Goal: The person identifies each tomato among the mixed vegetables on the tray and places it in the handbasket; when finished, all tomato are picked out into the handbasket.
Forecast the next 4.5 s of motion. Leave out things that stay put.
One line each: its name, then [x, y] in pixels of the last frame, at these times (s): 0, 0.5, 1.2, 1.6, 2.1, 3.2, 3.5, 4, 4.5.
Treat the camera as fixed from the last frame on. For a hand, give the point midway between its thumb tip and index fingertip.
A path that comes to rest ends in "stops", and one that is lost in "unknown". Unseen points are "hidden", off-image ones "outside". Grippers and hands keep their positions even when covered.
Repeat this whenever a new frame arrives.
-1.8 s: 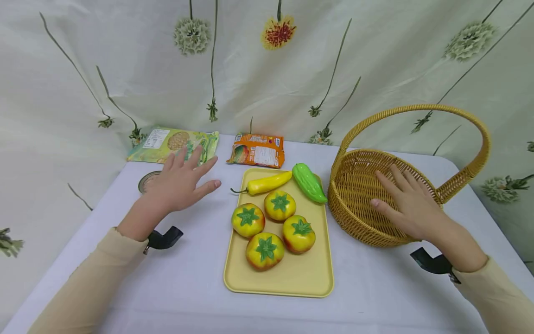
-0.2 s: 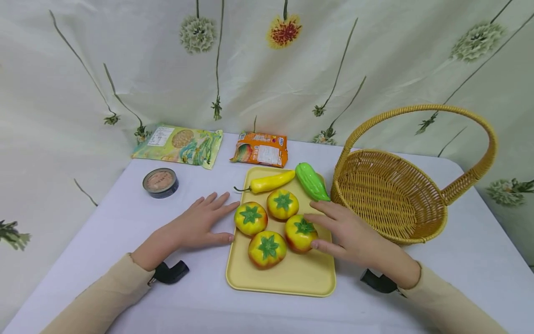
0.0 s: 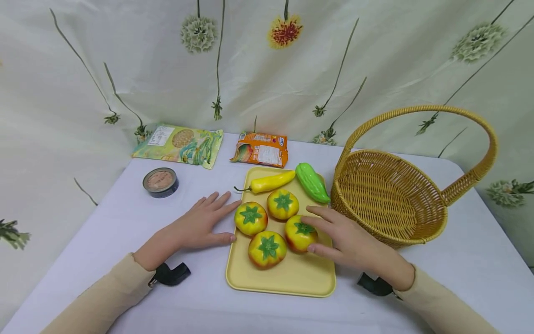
yellow-red tomato: [301, 233] [301, 232] [302, 230] [302, 230] [302, 230] [308, 224] [315, 219] [333, 204] [352, 188]
right hand: [293, 234] [289, 238] [289, 234] [289, 234] [289, 233] [296, 228] [305, 222] [323, 208] [342, 189]

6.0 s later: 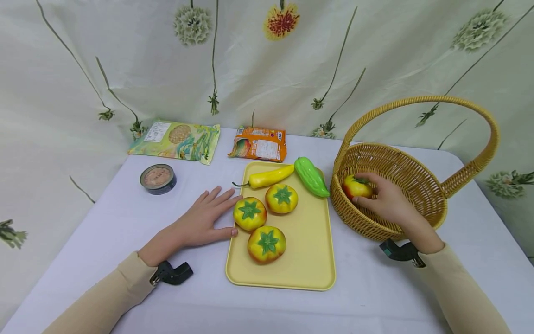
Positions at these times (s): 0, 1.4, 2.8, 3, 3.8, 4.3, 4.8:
right hand: [343, 187] [343, 186] [350, 178] [350, 176] [330, 189] [284, 196] [269, 195]

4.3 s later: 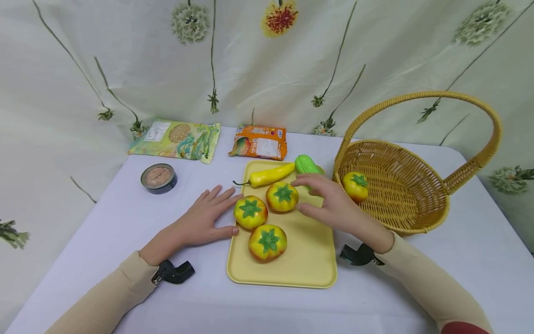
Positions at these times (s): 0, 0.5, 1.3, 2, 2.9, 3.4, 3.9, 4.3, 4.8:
yellow-red tomato: [282, 197] [282, 197] [281, 196] [281, 195] [281, 195] [281, 193] [303, 191] [337, 188] [370, 184]
right hand: [284, 195] [269, 193] [269, 197] [270, 196] [271, 196] [270, 195] [292, 192] [327, 189] [360, 183]

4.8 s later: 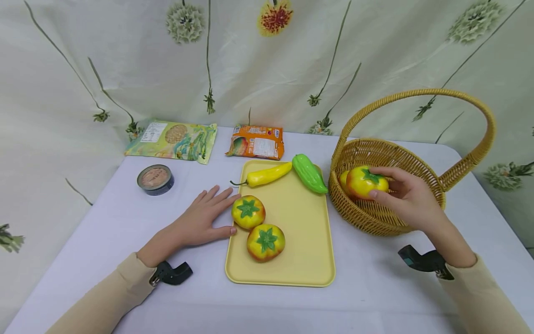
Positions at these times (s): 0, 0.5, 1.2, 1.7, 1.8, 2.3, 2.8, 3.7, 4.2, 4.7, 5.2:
yellow-red tomato: [367, 183] [379, 177] [384, 177] [385, 177] [385, 177] [383, 184] [383, 188] stops
right hand: [357, 182] [370, 176] [375, 174] [375, 174] [375, 174] [371, 181] [370, 185] stops

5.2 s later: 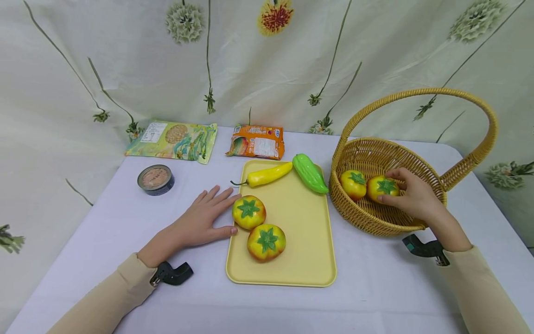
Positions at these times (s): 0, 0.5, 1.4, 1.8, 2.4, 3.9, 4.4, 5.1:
right hand: [370, 187] [370, 186] [318, 191] [271, 217] [256, 241] [255, 246] stops

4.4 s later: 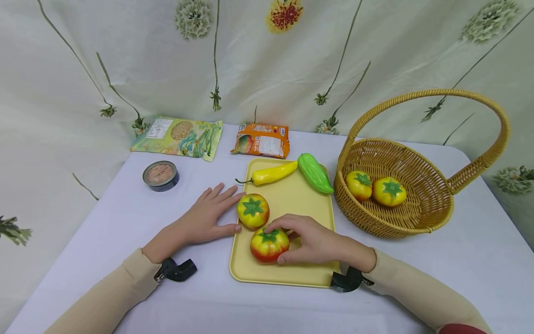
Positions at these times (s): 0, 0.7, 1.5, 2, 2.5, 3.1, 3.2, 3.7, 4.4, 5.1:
yellow-red tomato: [270, 245] [269, 246] [302, 221] [334, 204] [375, 194] [384, 194] [383, 194] [376, 199] [371, 197] [369, 196]
right hand: [260, 245] [261, 246] [294, 224] [325, 208] [366, 196] [375, 196] [373, 197] [367, 201] [362, 200] [360, 199]

